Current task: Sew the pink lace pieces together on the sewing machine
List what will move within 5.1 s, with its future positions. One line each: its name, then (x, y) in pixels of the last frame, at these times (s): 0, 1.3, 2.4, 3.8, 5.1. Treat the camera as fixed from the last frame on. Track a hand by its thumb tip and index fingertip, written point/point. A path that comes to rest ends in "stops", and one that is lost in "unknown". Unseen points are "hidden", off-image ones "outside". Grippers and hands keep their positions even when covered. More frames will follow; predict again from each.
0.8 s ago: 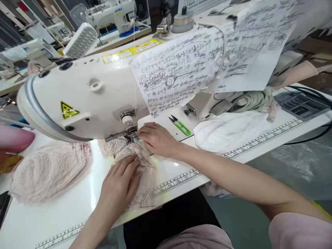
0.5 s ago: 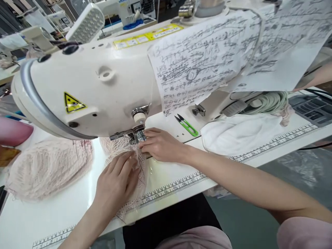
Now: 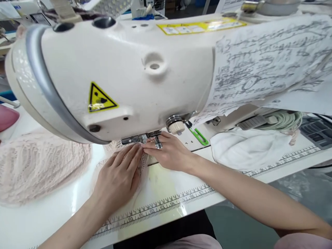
pink lace piece: (122, 178) (116, 173) (116, 171) (114, 172) (123, 161)
left hand: (138, 166)/(143, 148) (139, 164)/(142, 148) (137, 160)/(137, 144) (135, 159)/(137, 145) (125, 164)/(136, 154)
right hand: (152, 147)/(146, 151) (149, 147)/(141, 148) (148, 147)/(139, 146) (151, 148)/(140, 146) (143, 156)/(141, 162)

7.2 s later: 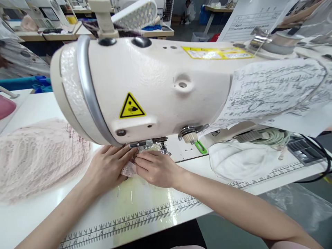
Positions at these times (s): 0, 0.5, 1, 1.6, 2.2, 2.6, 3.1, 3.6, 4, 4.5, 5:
pink lace piece: (126, 163) (128, 162) (131, 160) (133, 157) (129, 158) (128, 158) (123, 155) (122, 152) (121, 151) (118, 149) (122, 153)
left hand: (125, 165)/(136, 148) (129, 165)/(135, 146) (129, 165)/(135, 147) (134, 162)/(140, 147) (124, 165)/(139, 154) (122, 161)/(139, 150) (125, 164)/(138, 151) (130, 163)/(134, 150) (134, 162)/(135, 150) (135, 160)/(138, 148) (132, 161)/(137, 156)
right hand: (139, 163)/(140, 165) (144, 159)/(144, 163) (148, 156)/(143, 158) (148, 154)/(143, 154) (146, 155)/(139, 157) (140, 159)/(137, 160) (140, 161)/(137, 165) (142, 157)/(139, 161) (146, 155)/(143, 157) (148, 152)/(144, 151) (148, 152)/(143, 152)

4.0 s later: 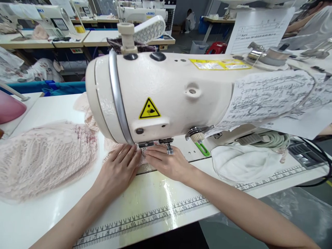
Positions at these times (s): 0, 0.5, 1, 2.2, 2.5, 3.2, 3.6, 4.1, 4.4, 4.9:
pink lace piece: (127, 152) (124, 150) (128, 153) (128, 156) (129, 156) (128, 158) (131, 159) (133, 163) stops
left hand: (140, 163)/(141, 151) (141, 160)/(144, 149) (138, 162)/(143, 157) (134, 169)/(134, 175) (137, 172)/(134, 177) (137, 176)/(136, 184) (140, 175)/(144, 152) (138, 175)/(146, 154) (137, 174)/(145, 154) (138, 172)/(145, 152)
right hand: (152, 156)/(148, 158) (153, 153)/(149, 153) (153, 153)/(148, 153) (146, 174)/(147, 176) (151, 171)/(152, 171) (146, 177)/(149, 178) (147, 174)/(144, 176) (142, 177)/(142, 177) stops

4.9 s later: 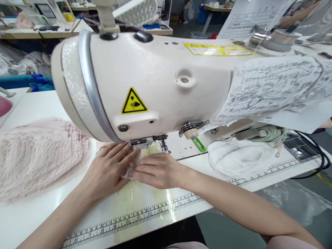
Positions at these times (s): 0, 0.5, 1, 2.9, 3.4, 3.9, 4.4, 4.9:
pink lace piece: (126, 159) (127, 159) (128, 155) (119, 148) stops
left hand: (132, 170)/(139, 150) (135, 168)/(140, 148) (134, 166)/(140, 147) (130, 160)/(134, 153) (131, 161)/(138, 149) (132, 159)/(138, 146) (130, 157)/(132, 145) (131, 159)/(138, 146)
right hand: (136, 173)/(137, 174) (141, 166)/(143, 168) (148, 155)/(146, 161) (147, 150)/(142, 153) unknown

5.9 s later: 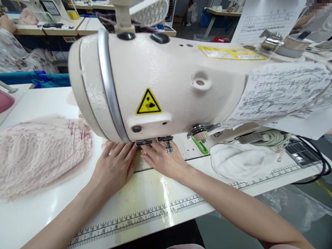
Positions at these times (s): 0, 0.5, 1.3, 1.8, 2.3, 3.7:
pink lace piece: (118, 145) (115, 143) (108, 130) (108, 130) hidden hidden
pink lace piece: (44, 156) (44, 156) (17, 158) hidden hidden (129, 188)
left hand: (134, 158)/(137, 144) (133, 157)/(134, 144) (38, 143)/(42, 142) unknown
right hand: (143, 154)/(141, 141) (147, 150)/(147, 142) (149, 153)/(144, 144) (149, 151)/(147, 143) (152, 146)/(150, 142) (154, 150)/(144, 145)

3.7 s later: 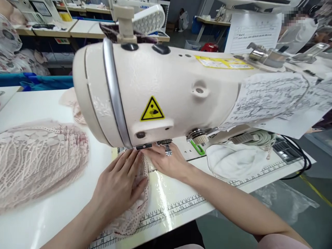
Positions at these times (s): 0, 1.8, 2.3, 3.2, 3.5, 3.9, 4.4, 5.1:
pink lace piece: (129, 194) (124, 178) (125, 173) (128, 171) (129, 171) (127, 171) (124, 169) (124, 168)
right hand: (153, 154)/(142, 149) (148, 171)/(143, 175) (141, 183)/(140, 174) (154, 173)/(142, 172) (143, 188)/(138, 170) (147, 176)/(144, 173) (147, 173)/(142, 173) (145, 172)/(140, 174)

